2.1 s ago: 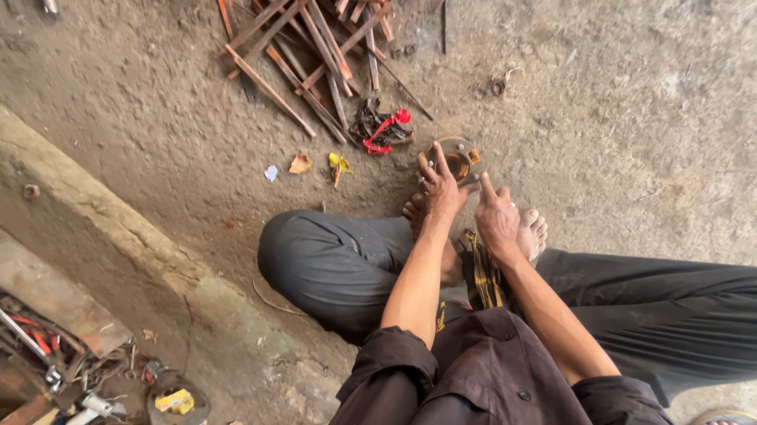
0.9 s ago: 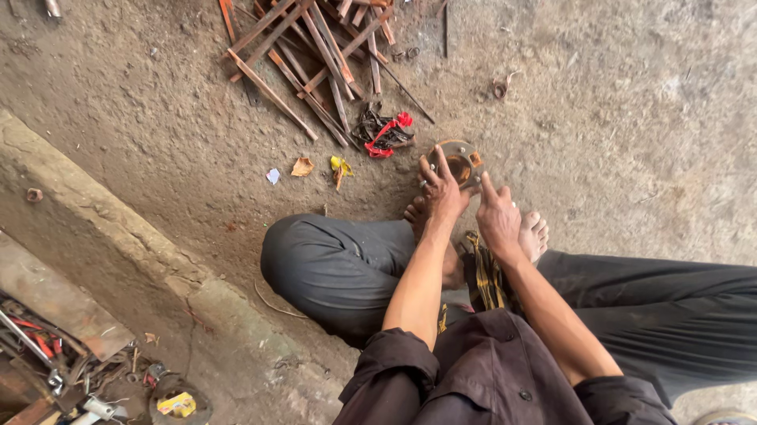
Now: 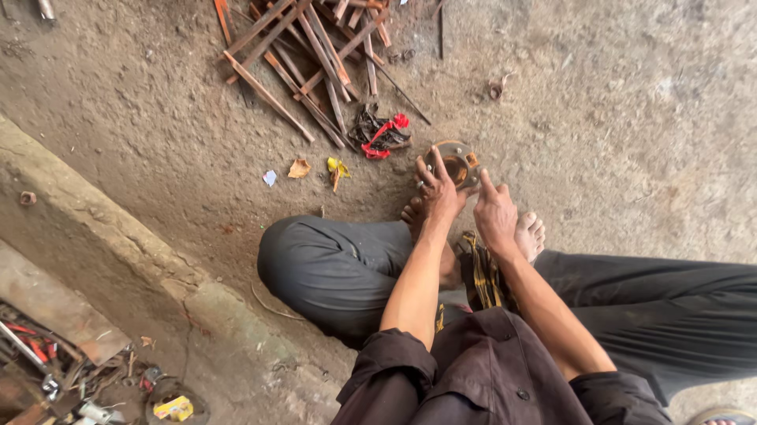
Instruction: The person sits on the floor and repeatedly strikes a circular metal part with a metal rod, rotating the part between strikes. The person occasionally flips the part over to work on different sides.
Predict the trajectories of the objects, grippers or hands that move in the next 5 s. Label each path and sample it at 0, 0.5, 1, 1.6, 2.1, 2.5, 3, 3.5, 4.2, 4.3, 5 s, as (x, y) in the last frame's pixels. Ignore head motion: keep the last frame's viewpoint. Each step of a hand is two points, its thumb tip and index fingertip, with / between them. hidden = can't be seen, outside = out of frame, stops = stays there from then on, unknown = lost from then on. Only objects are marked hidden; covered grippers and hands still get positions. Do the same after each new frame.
long flat metal bar: hidden hidden hidden hidden hidden (535, 245) (538, 218) (533, 229) (527, 245) (528, 245) hidden
left hand: (481, 189)/(427, 142) (479, 189)/(427, 144) (473, 192)/(432, 134) (455, 191)/(440, 120) (460, 191)/(438, 123) stops
right hand: (482, 193)/(483, 173) (481, 196)/(483, 177) (479, 194)/(480, 174) (485, 198)/(482, 179) (476, 198)/(465, 178) (481, 199)/(467, 179) (490, 193)/(466, 177) (481, 195)/(464, 176) (476, 202)/(464, 180) stops

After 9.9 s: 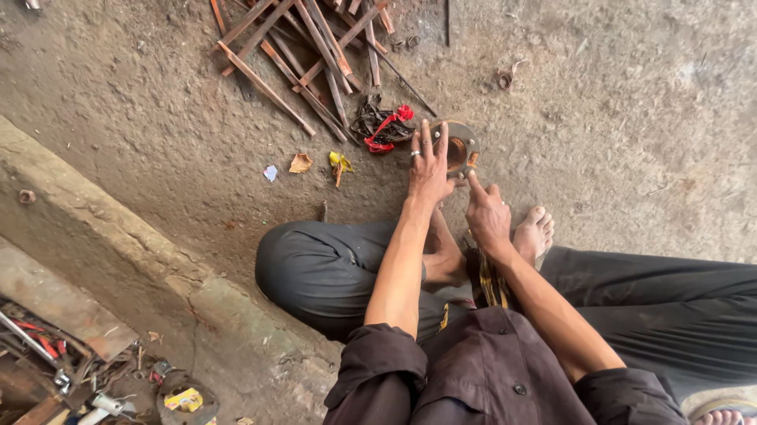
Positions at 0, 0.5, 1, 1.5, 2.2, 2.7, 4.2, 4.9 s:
right hand: (474, 196)/(471, 176) (473, 196)/(472, 176) (472, 198)/(471, 176) (475, 193)/(476, 172) (472, 193)/(473, 173) (476, 201)/(476, 181) (472, 187)/(468, 163) (475, 185)/(471, 160)

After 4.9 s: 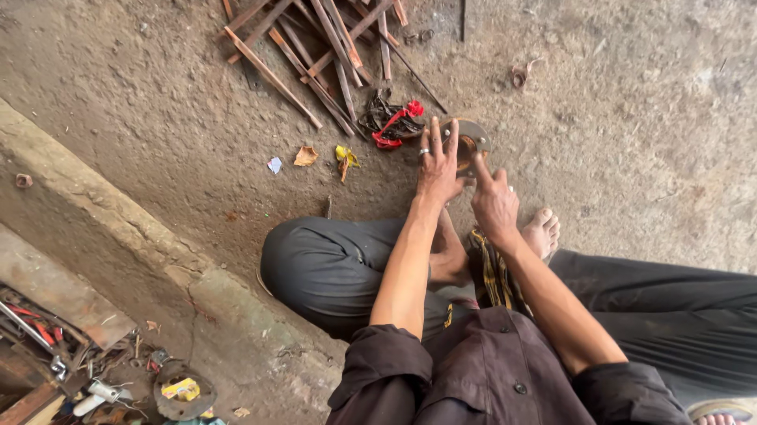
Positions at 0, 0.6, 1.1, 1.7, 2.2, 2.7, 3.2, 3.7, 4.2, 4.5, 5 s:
long flat metal bar: hidden hidden hidden hidden hidden hidden (554, 222) (574, 185) (580, 166) (586, 149) (582, 149)
left hand: (474, 182)/(453, 117) (475, 181)/(454, 117) (471, 179)/(455, 113) (480, 177)/(455, 110) (478, 180)/(452, 112) (457, 179)/(471, 107) (481, 181)/(459, 110) (449, 145)/(466, 91) (448, 144)/(470, 92) stops
right hand: (481, 185)/(478, 159) (479, 178)/(480, 151) (483, 173)/(481, 148) (485, 173)/(484, 148) (491, 166)/(490, 144) (497, 167)/(493, 146) (503, 167)/(491, 144) (510, 170)/(488, 157) (513, 162)/(486, 160) (513, 157)/(485, 160) (513, 155)/(483, 159)

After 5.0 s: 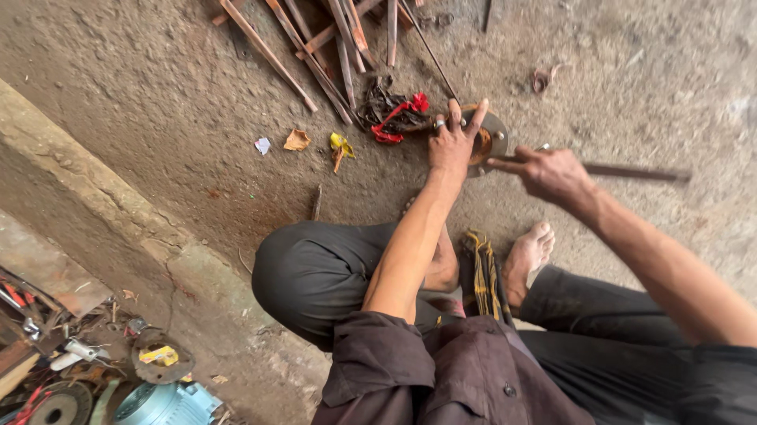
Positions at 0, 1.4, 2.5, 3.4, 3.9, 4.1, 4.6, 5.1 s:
long flat metal bar: (591, 169) (578, 170) (574, 170) hidden hidden hidden hidden hidden
right hand: (519, 164)/(486, 163) (517, 163)/(480, 166) (514, 162)/(480, 164) (487, 195)/(486, 172) (492, 192)/(489, 169) (493, 198)/(489, 174) (494, 191)/(487, 165) (488, 192)/(487, 169)

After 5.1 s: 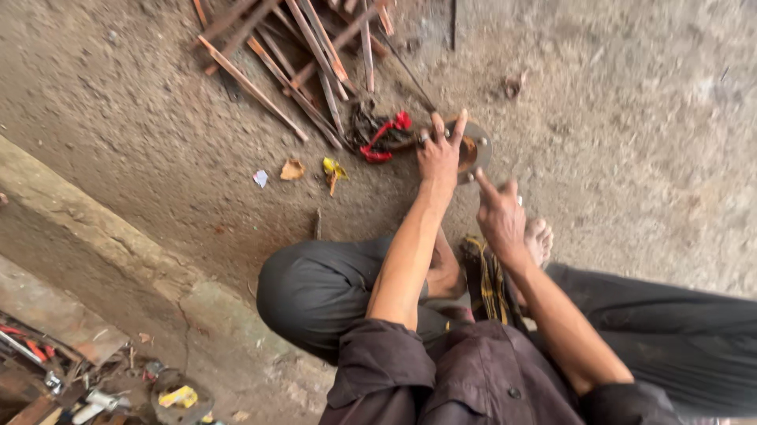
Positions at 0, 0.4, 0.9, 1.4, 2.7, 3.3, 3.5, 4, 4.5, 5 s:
long flat metal bar: hidden hidden hidden hidden (555, 183) (576, 162) (564, 168) (566, 167) (539, 179) (539, 177)
left hand: (446, 145)/(466, 99) (449, 148)/(466, 99) (446, 154)/(465, 98) (468, 186)/(448, 110) (468, 181)/(449, 109) (484, 146)/(471, 95) (483, 167)/(468, 96) (452, 138)/(442, 97) (455, 200)/(446, 159) (502, 195)/(463, 150)
right hand: (482, 195)/(477, 173) (483, 194)/(478, 172) (482, 193)/(475, 170) (482, 187)/(476, 164) (508, 168)/(475, 160) (565, 160)/(572, 141) (554, 176)/(563, 153) (553, 172)/(561, 151) (519, 183)/(525, 166) (524, 177)/(529, 165)

